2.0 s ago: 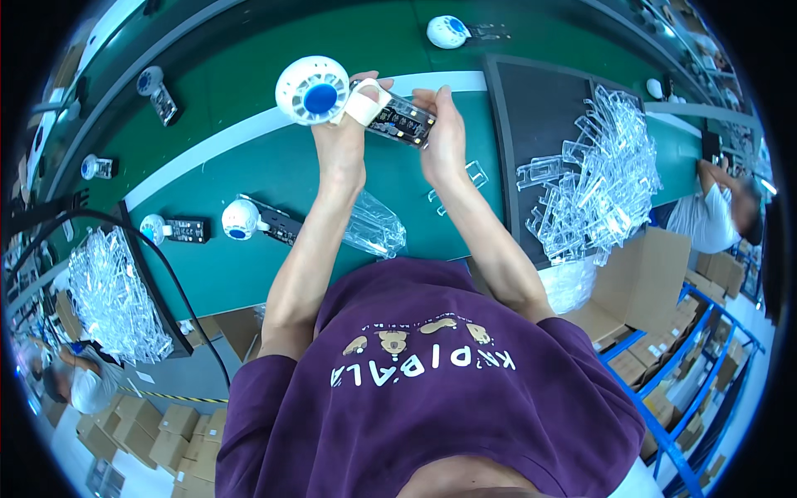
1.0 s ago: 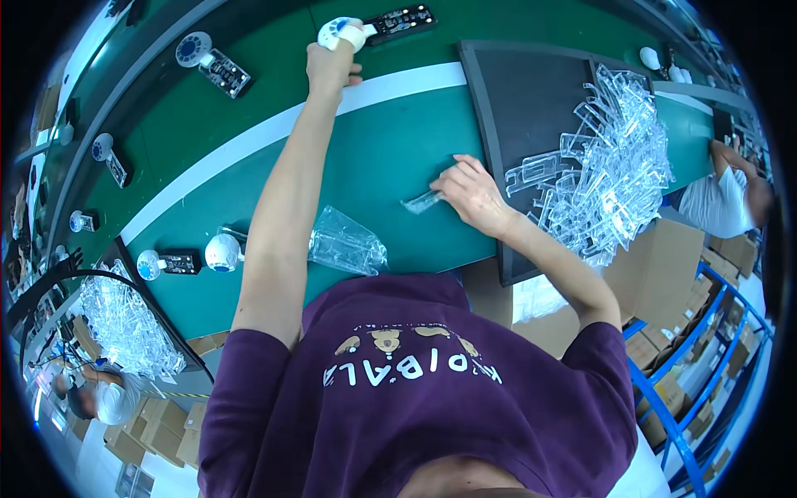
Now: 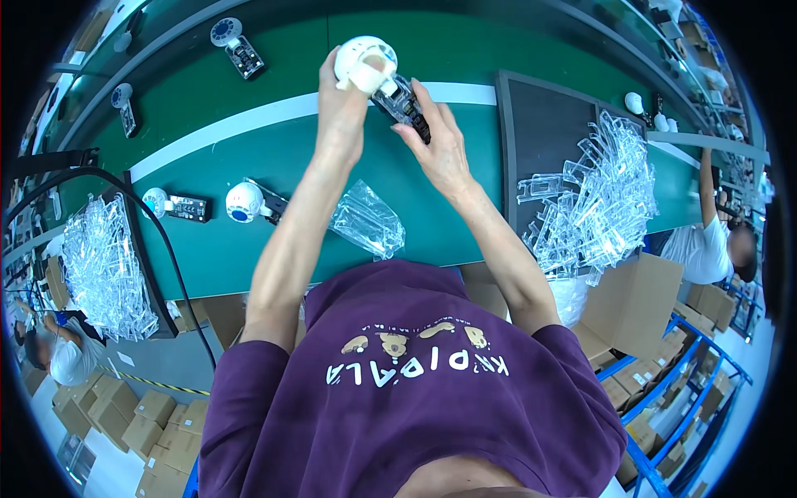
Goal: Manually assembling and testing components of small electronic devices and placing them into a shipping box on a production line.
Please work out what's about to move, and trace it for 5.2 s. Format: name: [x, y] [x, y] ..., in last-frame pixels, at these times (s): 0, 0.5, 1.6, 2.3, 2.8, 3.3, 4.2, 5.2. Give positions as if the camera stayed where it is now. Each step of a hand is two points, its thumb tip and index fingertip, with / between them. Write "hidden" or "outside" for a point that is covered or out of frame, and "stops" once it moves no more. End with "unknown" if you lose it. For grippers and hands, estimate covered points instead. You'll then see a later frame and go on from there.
white and blue handheld fan: [384, 86] [343, 110] hidden hidden hidden hidden [123, 107] [123, 107]
white and blue handheld fan: [254, 203] [254, 203] [254, 203] [254, 203] [264, 216] [300, 177] [351, 147] [312, 184]
clear plastic bag: [369, 220] [369, 220] [351, 219] [253, 317] hidden hidden hidden hidden
clear plastic cover: hidden hidden hidden [354, 200] [364, 179] [385, 169] [366, 158] [351, 154]
left hand: [378, 59]/[361, 53] [375, 100]/[362, 77] [278, 148]/[258, 112] [221, 325]/[227, 318] [255, 198]/[246, 192] [311, 166]/[271, 137] [354, 104]/[332, 101] [352, 163]/[323, 131]
right hand: [395, 131]/[413, 87] [448, 86]/[414, 96] [368, 205]/[368, 198] [375, 198]/[372, 187] [372, 204]/[373, 163] [390, 188]/[397, 150] [373, 185]/[383, 144] [415, 100]/[372, 122]

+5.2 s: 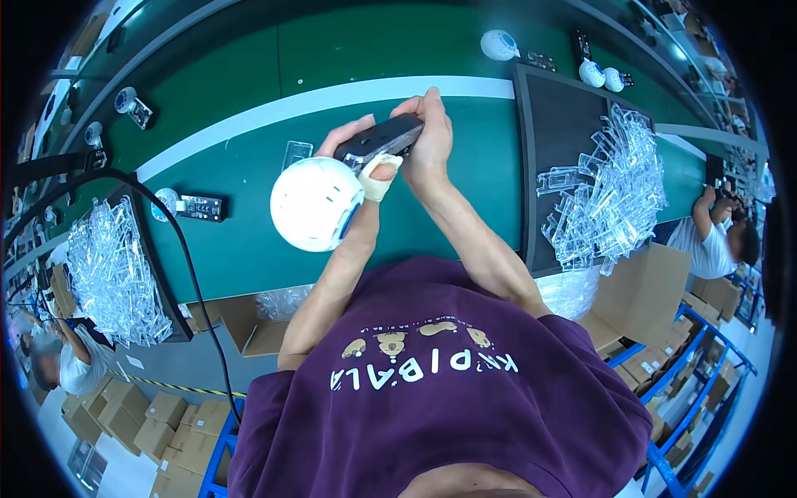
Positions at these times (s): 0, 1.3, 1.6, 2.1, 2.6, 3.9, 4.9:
white and blue handheld fan: [345, 178] [186, 86] stops
white and blue handheld fan: [513, 50] [492, 27] [428, 72] [408, 92] [404, 138] [147, 103] [147, 103]
white and blue handheld fan: [589, 67] [589, 67] [589, 67] [589, 67] [589, 67] [385, 25] [365, 102]
clear plastic cover: [296, 156] [506, 134] [464, 95] [426, 114] [448, 143] hidden hidden
clear plastic cover: hidden hidden hidden hidden hidden [560, 126] [402, 126]
left hand: [389, 157]/[355, 123] [489, 41]/[445, 6] [416, 26]/[395, 25] [396, 66]/[386, 63] [450, 131]/[437, 103] [414, 46]/[403, 2] [365, 90]/[364, 77]
right hand: [441, 93]/[398, 114] [510, 158]/[505, 140] [455, 117]/[473, 83] [414, 140]/[437, 99] [480, 112]/[448, 118] [563, 131]/[550, 115] [403, 154]/[416, 99]

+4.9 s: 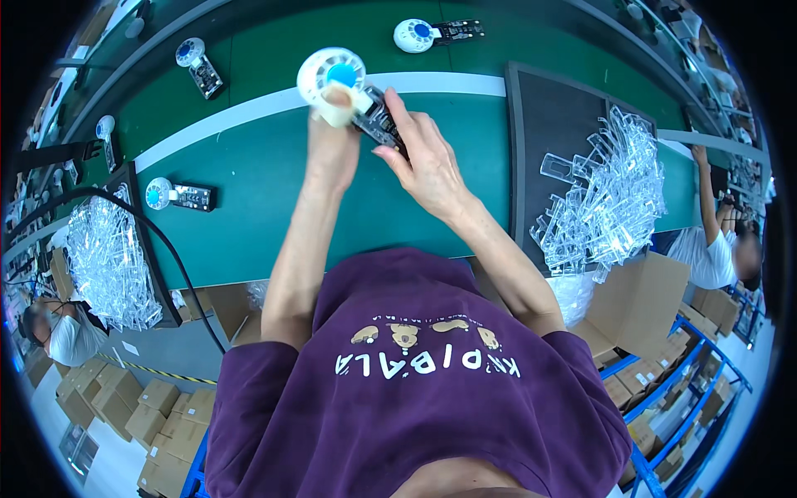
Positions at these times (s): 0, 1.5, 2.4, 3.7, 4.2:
white and blue handheld fan: [352, 98] [104, 157] stops
white and blue handheld fan: [435, 34] [337, 34] [374, 116] [418, 130] [316, 18]
clear plastic cover: [563, 168] [485, 123] [389, 135] [451, 134] hidden
left hand: [340, 86]/[346, 73] [327, 29]/[315, 42] [372, 78]/[356, 78] [424, 135]/[411, 109] [301, 13]/[290, 20]
right hand: [381, 150]/[394, 94] [475, 164]/[476, 143] [395, 148]/[408, 113] [469, 116]/[435, 121] [580, 165]/[580, 139]

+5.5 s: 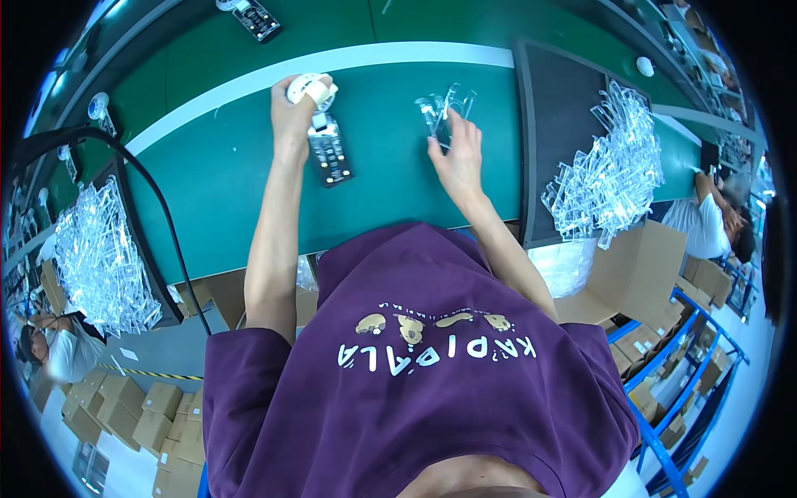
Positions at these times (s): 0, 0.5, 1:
white and teal handheld fan: [321, 124] [378, 116] [448, 131]
clear plastic cover: [432, 118] [381, 127] [428, 137]
left hand: [328, 79]/[301, 76] [354, 59]/[338, 58] [420, 107]/[417, 85]
right hand: [426, 140]/[443, 112] [387, 159]/[404, 116] [460, 125]/[447, 116]

